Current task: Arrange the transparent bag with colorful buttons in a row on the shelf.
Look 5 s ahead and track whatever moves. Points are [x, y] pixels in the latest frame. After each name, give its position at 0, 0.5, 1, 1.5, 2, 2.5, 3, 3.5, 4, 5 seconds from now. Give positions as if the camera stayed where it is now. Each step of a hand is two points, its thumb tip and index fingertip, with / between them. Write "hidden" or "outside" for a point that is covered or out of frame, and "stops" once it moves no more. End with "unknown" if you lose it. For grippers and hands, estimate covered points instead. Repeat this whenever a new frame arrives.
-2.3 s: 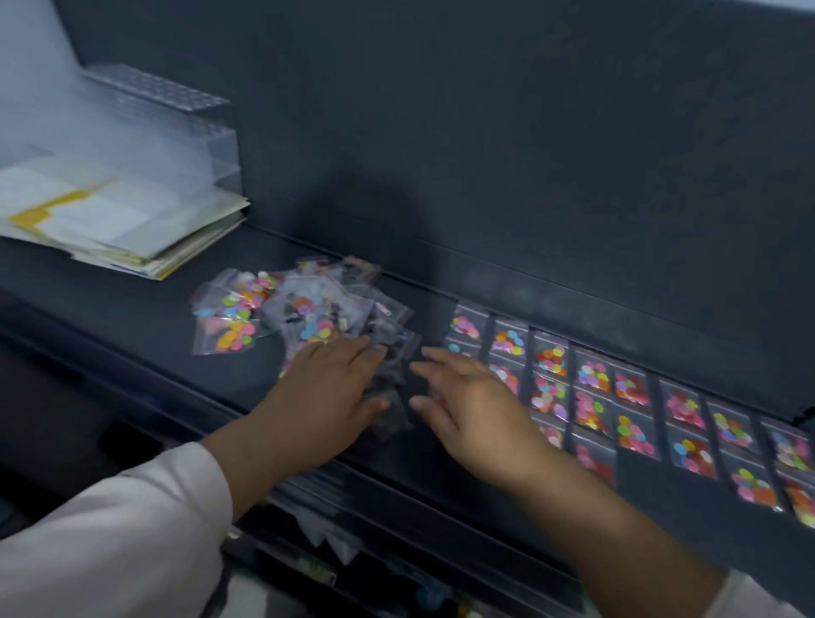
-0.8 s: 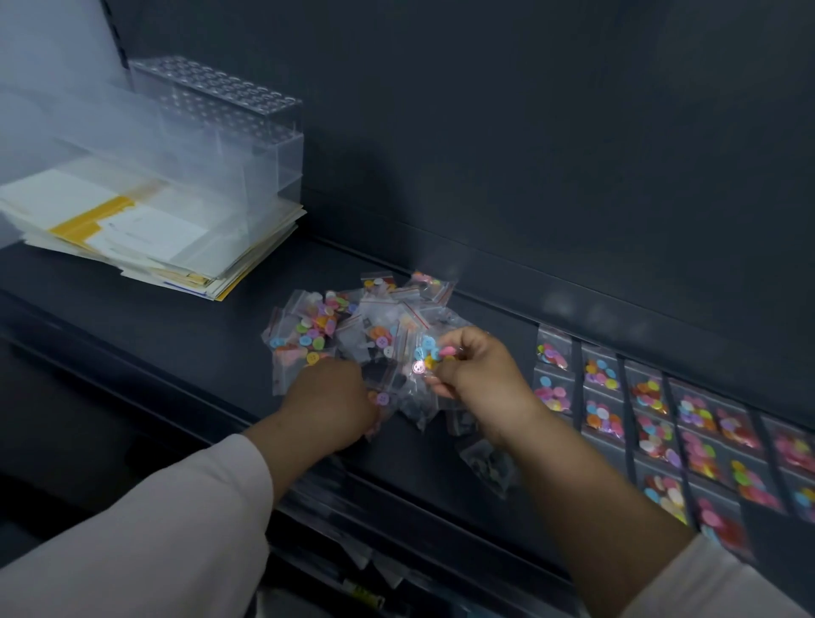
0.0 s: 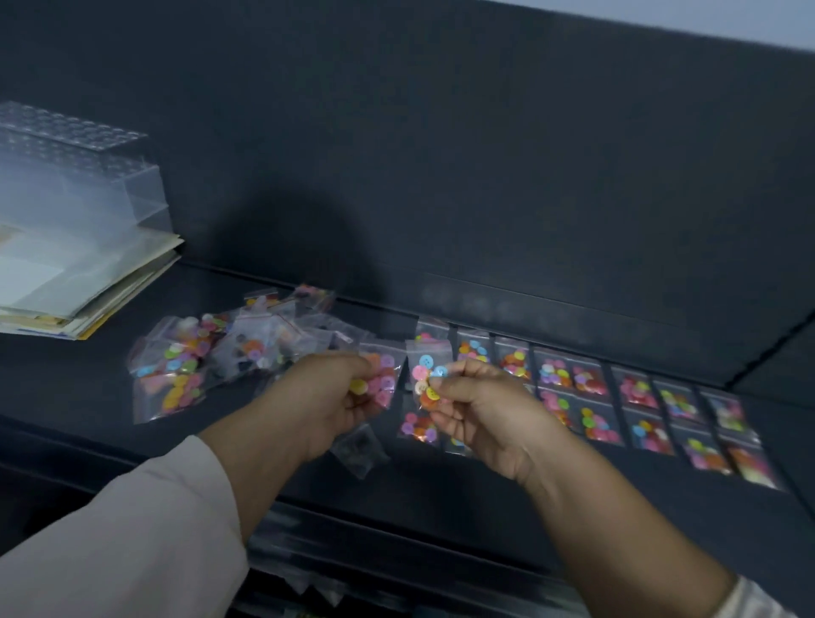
clear bag of colorful buttons: [429, 376] [633, 457] [672, 494] [670, 494] [678, 488] [672, 487] stops
clear bag of mostly pink buttons: [378, 376] [522, 416] [636, 481] [630, 486] [621, 477] stops
clear bag of orange and yellow buttons: [169, 392] [169, 392] [169, 392] [169, 392] [169, 392] [169, 392] [169, 392] [169, 392] [195, 387] [141, 379]
left hand: [384, 366]/[389, 364] [532, 417]/[524, 403] [658, 484]/[655, 460] [638, 518]/[662, 473] [667, 541]/[650, 466] [668, 541]/[651, 466] [618, 484]/[598, 411] [418, 414]/[393, 353] [175, 370]/[156, 346] [93, 351]/[94, 351]
right hand: [425, 387]/[437, 376] [627, 466]/[642, 465] [688, 497]/[710, 482] [702, 529]/[661, 489] [718, 550]/[656, 469] [705, 546]/[655, 469] [631, 477]/[613, 421] [428, 420]/[421, 360] [237, 373]/[237, 341] [183, 318]/[191, 326]

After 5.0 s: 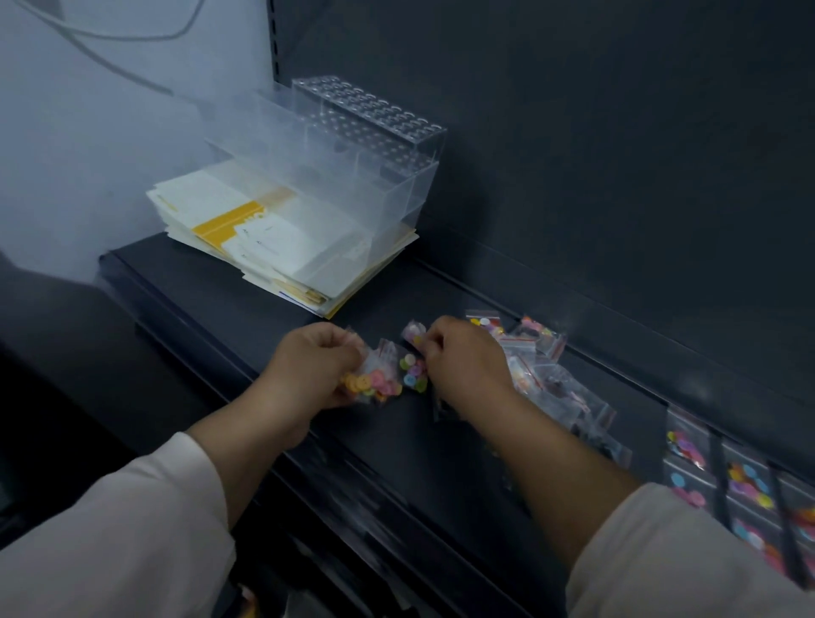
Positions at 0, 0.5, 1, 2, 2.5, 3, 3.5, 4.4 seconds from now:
clear bag of orange and yellow buttons: [371, 378] [517, 405] outside outside outside outside outside outside
clear bag of colorful buttons: [415, 336] [552, 386] outside outside outside outside stops
left hand: [360, 351]/[366, 354] [498, 418]/[495, 374] outside outside outside outside outside outside
right hand: [430, 334]/[431, 341] [563, 383]/[561, 386] outside outside outside outside outside outside

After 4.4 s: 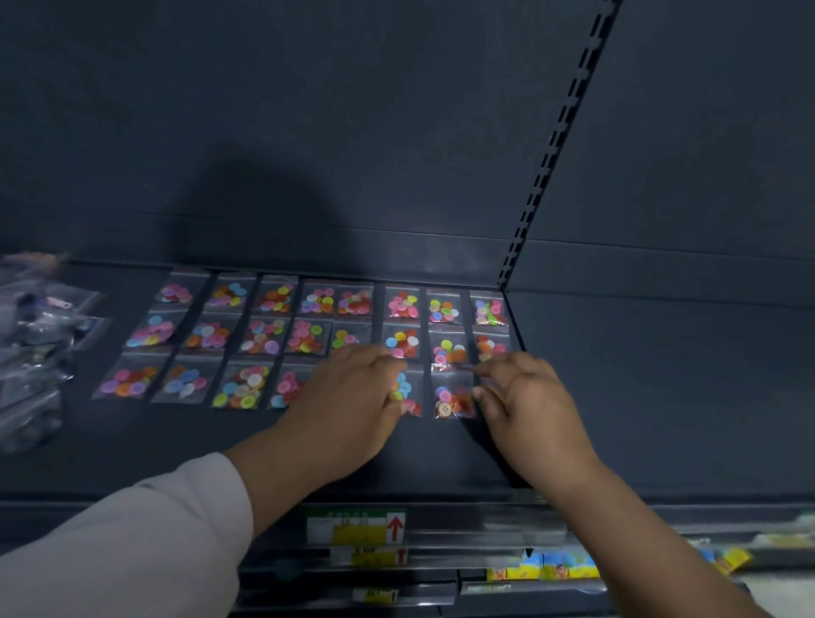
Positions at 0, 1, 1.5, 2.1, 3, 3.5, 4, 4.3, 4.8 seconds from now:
clear bag of orange and yellow buttons: [490, 389] hidden hidden hidden [519, 398] stops
clear bag of pink and orange buttons: outside outside outside outside outside [37, 375] [95, 390] [91, 391] [105, 444]
clear bag of green, blue and pink buttons: outside outside outside outside [22, 336] [160, 369] [131, 384] [161, 393] [156, 451]
left hand: [413, 391]/[416, 344] outside outside outside outside [34, 380]/[39, 327] [97, 378]/[102, 343] [75, 382]/[74, 350] [86, 419]/[104, 372]
right hand: [482, 397]/[473, 375] [2, 357]/[23, 294] outside outside outside [127, 384]/[139, 367] [78, 395]/[99, 373] [120, 407]/[134, 387] [150, 437]/[157, 430]

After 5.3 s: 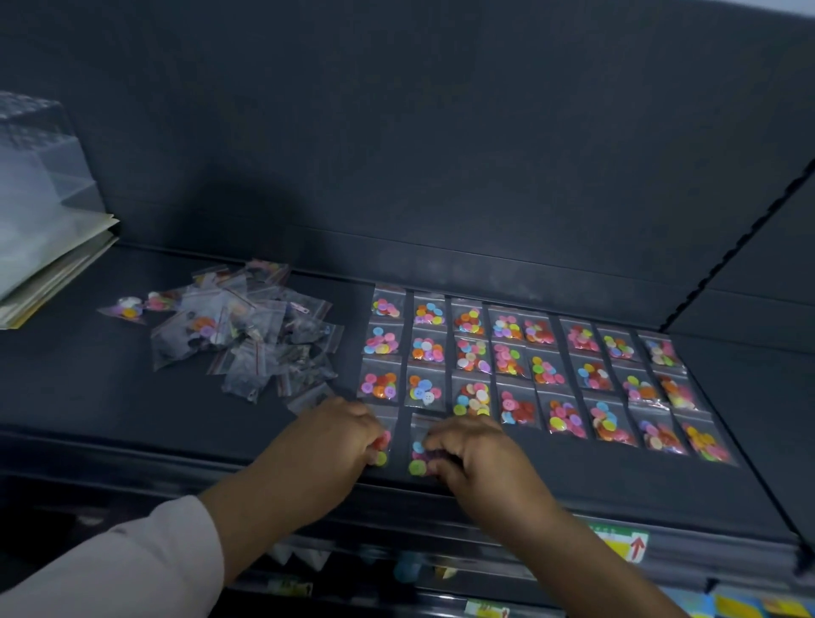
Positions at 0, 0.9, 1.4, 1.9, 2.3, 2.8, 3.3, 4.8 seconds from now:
clear bag of pink and orange buttons: [381, 441] [374, 441] [364, 437] stops
clear bag of colorful buttons: [125, 310] [125, 310] [125, 310] [129, 300] [114, 309] [125, 293] [229, 325] [528, 427]
clear bag of colorful buttons: [162, 301] [162, 301] [162, 301] [162, 301] [153, 302] [146, 263] [271, 321] [564, 450]
left hand: [382, 440]/[383, 436] [374, 417]/[385, 396] [213, 344]/[220, 328] [118, 292]/[98, 300] [111, 302]/[83, 289] [120, 279]/[128, 266] [240, 318]/[233, 307] [517, 442]/[505, 432]
right hand: [426, 453]/[417, 445] [412, 421]/[404, 417] [279, 350]/[277, 331] [174, 265]/[176, 264] [144, 299]/[155, 287] [134, 268]/[143, 249] [246, 326]/[266, 307] [541, 419]/[557, 427]

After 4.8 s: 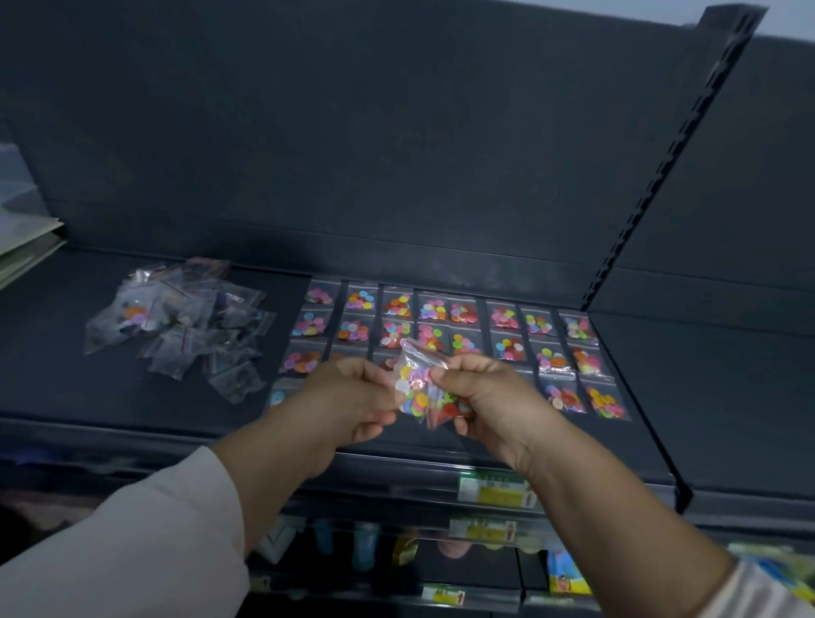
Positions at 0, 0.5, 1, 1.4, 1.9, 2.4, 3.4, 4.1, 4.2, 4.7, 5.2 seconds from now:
clear bag of colorful buttons: [415, 382] [397, 412] [375, 419] [377, 420] [380, 422] [386, 422] hidden [387, 423] stops
clear bag of colorful buttons: [443, 399] [425, 420] [415, 425] [409, 426] [409, 430] [448, 398] [433, 408] [430, 422] [427, 421] [424, 423] hidden
left hand: [403, 395]/[392, 386] [338, 397]/[345, 395] [337, 399]/[343, 398] [367, 399]/[368, 399] [378, 412]/[377, 401] [390, 399]/[393, 379] [437, 424]/[430, 385] [381, 409]/[384, 416] [389, 414]/[386, 422] [397, 416]/[394, 420] [295, 353]/[294, 354]
right hand: [425, 373]/[434, 378] [404, 395]/[412, 400] [395, 402]/[404, 410] [391, 406]/[388, 404] [387, 438]/[386, 420] [442, 393]/[439, 381] [445, 407]/[449, 402] [434, 425]/[425, 421] [428, 427]/[419, 419] [429, 425]/[420, 416] [352, 362]/[346, 355]

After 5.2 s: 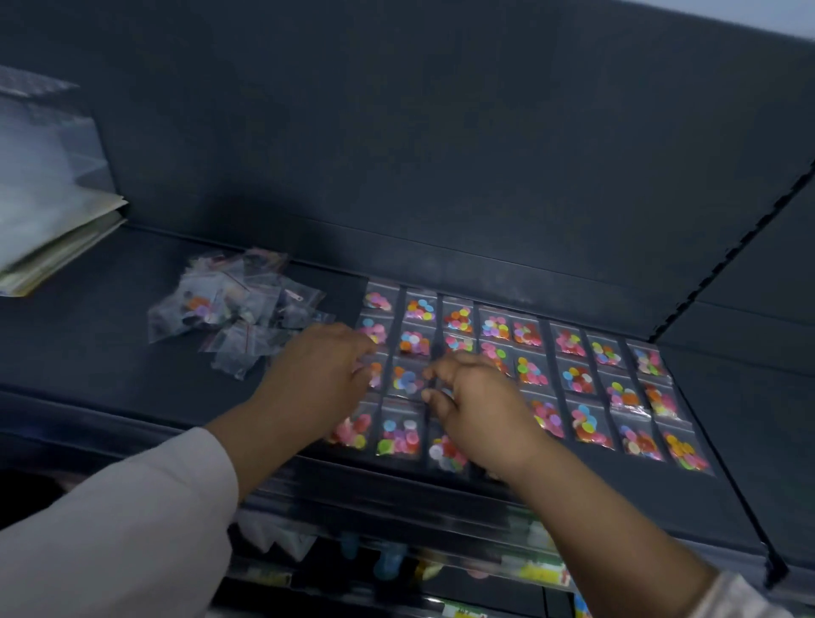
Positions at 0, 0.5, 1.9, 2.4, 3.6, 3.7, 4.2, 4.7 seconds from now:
clear bag of orange and blue buttons: [199, 306] hidden [132, 252] [122, 242] [458, 338] [475, 356] [505, 393] [498, 406]
clear bag of yellow and mixed buttons: hidden [179, 249] [181, 248] [171, 214] [581, 432] [590, 459] [574, 477] [612, 459]
left hand: [370, 369]/[368, 370] [197, 299]/[194, 282] [116, 253]/[120, 244] [118, 239]/[119, 230] [464, 358]/[464, 337] [486, 374]/[482, 353] [516, 413]/[511, 391] [508, 424]/[516, 407]
right hand: [427, 384]/[419, 374] [249, 313]/[251, 281] [200, 258]/[217, 252] [184, 232]/[196, 220] [576, 426]/[591, 422] [584, 450]/[595, 450] [566, 463]/[581, 462] [595, 440]/[613, 445]

